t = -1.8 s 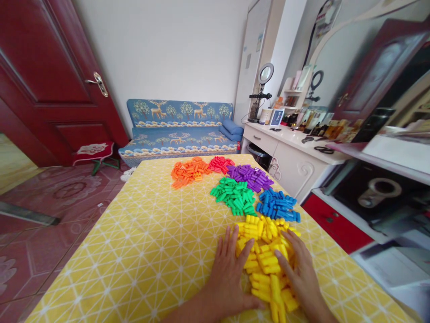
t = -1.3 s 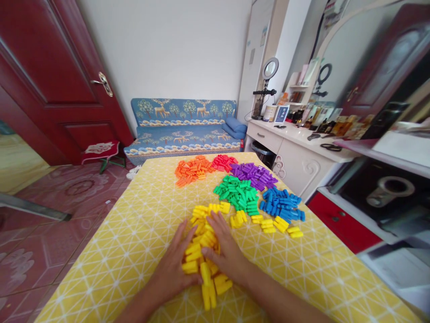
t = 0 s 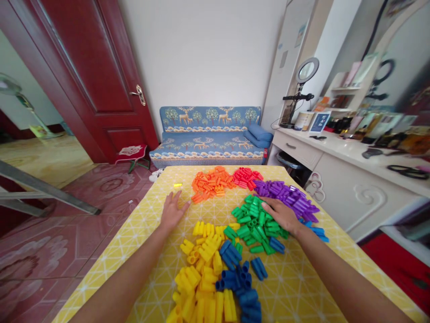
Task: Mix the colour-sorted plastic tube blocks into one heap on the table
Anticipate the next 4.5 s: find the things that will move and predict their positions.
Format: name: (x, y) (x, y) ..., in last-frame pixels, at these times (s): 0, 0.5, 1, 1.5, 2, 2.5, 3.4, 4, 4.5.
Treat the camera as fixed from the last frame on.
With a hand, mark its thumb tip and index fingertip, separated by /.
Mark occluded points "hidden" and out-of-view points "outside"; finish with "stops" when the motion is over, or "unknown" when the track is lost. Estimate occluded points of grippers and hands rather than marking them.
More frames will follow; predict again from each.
yellow tube blocks: (204, 274) (204, 274) (204, 274) (204, 274) (204, 274) (201, 299) (194, 290) (183, 269) (183, 269)
blue tube blocks: (241, 280) (241, 280) (241, 280) (241, 280) (241, 280) (246, 292) (247, 289) (228, 255) (228, 255)
green tube blocks: (255, 223) (233, 241) (240, 240) (240, 240) (247, 264) (247, 258) (242, 247) (230, 221) (230, 221)
purple tube blocks: (288, 197) (288, 197) (287, 201) (249, 208) (240, 230) (256, 228) (242, 226) (203, 240) (203, 240)
orange tube blocks: (212, 183) (212, 183) (216, 182) (218, 193) (205, 224) (200, 222) stops
red tube blocks: (247, 178) (247, 178) (247, 178) (247, 178) (247, 178) (247, 178) (247, 178) (243, 177) (241, 186)
left hand: (190, 201)/(182, 192) (200, 202)/(201, 200) (214, 178)/(207, 173) (220, 203)/(219, 196) (211, 257)/(217, 227) outside (177, 243)/(169, 226) (188, 205)/(189, 199) (189, 206)/(192, 201)
right hand: (262, 202)/(259, 197) (243, 222)/(233, 209) (283, 183)/(279, 184) (237, 209)/(236, 194) (242, 238)/(235, 223) (272, 213)/(268, 209) outside/(286, 280) (245, 172)/(247, 168) (231, 176)/(231, 176)

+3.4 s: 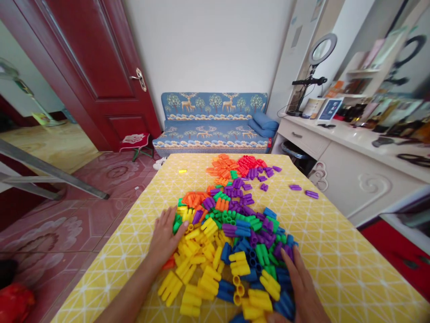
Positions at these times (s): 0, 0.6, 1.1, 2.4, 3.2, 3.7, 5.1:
yellow tube blocks: (200, 265) (188, 246) stops
blue tube blocks: (249, 265) (231, 236) (231, 236) hidden hidden hidden hidden
green tube blocks: (245, 229) (255, 214) stops
purple tube blocks: (245, 211) (203, 219) stops
orange tube blocks: (210, 193) (210, 193) (210, 193) (205, 181) (201, 197) (203, 210) (220, 206)
red tube blocks: (251, 164) (247, 165) (244, 174) (239, 211) (230, 211) (235, 219) (231, 235)
left hand: (184, 223)/(176, 209) (194, 190)/(195, 185) (195, 191)/(197, 187) (184, 186)/(188, 182) (181, 185)/(188, 182) (174, 187)/(176, 181) (185, 187)/(193, 189)
right hand: (270, 302)/(286, 257) (249, 160)/(252, 156) (235, 164)/(235, 165) (209, 166)/(210, 164) (205, 188)/(208, 192) (174, 182)/(182, 180) (269, 162)/(271, 165)

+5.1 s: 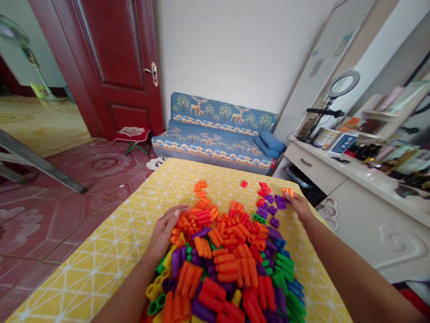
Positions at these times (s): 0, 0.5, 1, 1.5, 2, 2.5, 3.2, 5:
purple tube blocks: (198, 260) (198, 260) (233, 239) (228, 235) (233, 228) (231, 232) (242, 230) (242, 230)
orange tube blocks: (222, 247) (222, 253) (206, 265) (203, 268) (204, 268) (204, 269) (205, 257) (205, 257)
right hand: (283, 191)/(283, 194) (237, 205)/(233, 207) (218, 206)/(215, 214) (210, 219)/(204, 212) (220, 201)/(221, 201) (220, 223)/(222, 217) (221, 214)/(227, 215) unknown

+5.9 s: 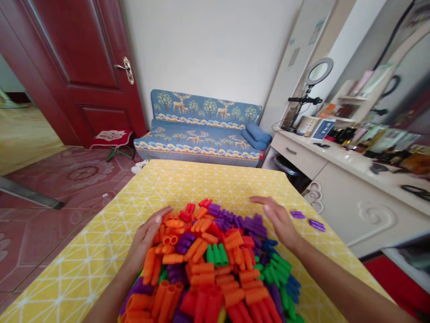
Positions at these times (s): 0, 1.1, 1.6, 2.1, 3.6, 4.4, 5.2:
green tube blocks: (275, 274) hidden (248, 313) (237, 261) (227, 260) (198, 249) (209, 292)
purple tube blocks: (235, 224) (202, 261) (237, 307) (208, 289) (203, 241) (206, 234) (209, 262)
orange tube blocks: (198, 260) (144, 312) (155, 282) (165, 265) (138, 287) (153, 259) (157, 276)
red tube blocks: (225, 292) (225, 292) outside outside (191, 231) (194, 207) (188, 234)
left hand: (161, 217)/(171, 210) (158, 241)/(174, 226) outside/(100, 301) (178, 300)/(157, 245) outside/(165, 247) (167, 212)/(172, 199) outside/(96, 283)
right hand: (268, 206)/(254, 205) (185, 276)/(181, 231) outside/(306, 296) (225, 288)/(237, 235) outside/(197, 252) (215, 201)/(211, 194) (268, 310)/(274, 263)

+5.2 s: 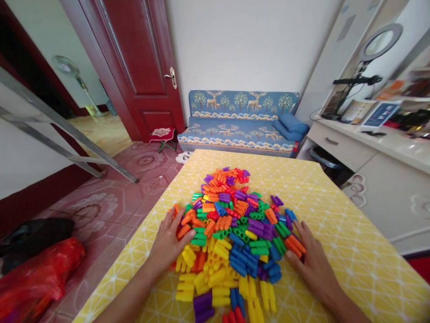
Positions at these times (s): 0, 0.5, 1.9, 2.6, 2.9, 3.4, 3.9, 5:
yellow tube blocks: (215, 269) (212, 270) (209, 275) (208, 262) (185, 257) (175, 263) (176, 259) (176, 256)
blue tube blocks: (247, 258) (244, 260) (243, 266) (231, 260) (211, 242) (207, 235) (206, 237) (208, 249)
green tube blocks: (245, 226) (238, 227) (232, 230) (233, 226) (222, 218) (221, 213) (216, 210) (211, 208)
purple tube blocks: (245, 211) (237, 205) (235, 208) (235, 204) (235, 202) (236, 202) (226, 200) (217, 204)
orange tube blocks: (215, 211) (205, 213) (198, 217) (192, 217) (184, 212) (183, 204) (181, 205) (179, 207)
red tube blocks: (232, 193) (228, 185) (221, 189) (222, 193) (221, 188) (220, 188) (212, 186) (204, 187)
left hand: (191, 231)/(185, 209) (186, 199)/(188, 191) (175, 196)/(178, 192) (205, 305)/(196, 254) (177, 251)/(173, 224) (171, 198)/(174, 191) (175, 189)/(180, 184) (170, 191)/(176, 186)
right hand: (286, 246)/(294, 222) (254, 202)/(256, 193) unknown

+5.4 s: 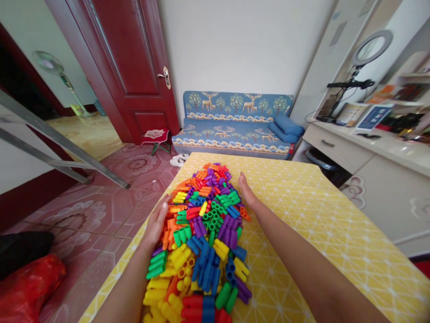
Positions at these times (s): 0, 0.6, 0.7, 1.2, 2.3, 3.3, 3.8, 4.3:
yellow tube blocks: (171, 283) (167, 296) (168, 297) (167, 299) (165, 296) (165, 299) (170, 289) (196, 294)
blue tube blocks: (208, 265) (207, 266) (206, 265) (208, 266) (207, 266) (207, 264) (212, 262) (232, 277)
green tube blocks: (215, 217) (214, 217) (214, 218) (213, 217) (212, 217) (213, 216) (215, 216) (224, 222)
orange tube blocks: (178, 215) (176, 217) (175, 218) (171, 215) (170, 222) (170, 221) (179, 212) (193, 209)
left hand: (166, 203)/(173, 196) (165, 203)/(173, 196) (166, 203)/(174, 196) (155, 203)/(166, 196) (145, 283)/(150, 266) (144, 267)/(143, 241) (172, 200)/(174, 192) unknown
right hand: (242, 182)/(244, 177) (241, 230)/(246, 212) (232, 258)/(245, 229) (234, 244)/(242, 221) (248, 246)/(251, 222) (223, 297)/(240, 248) (231, 202)/(239, 191) (237, 209)/(235, 201)

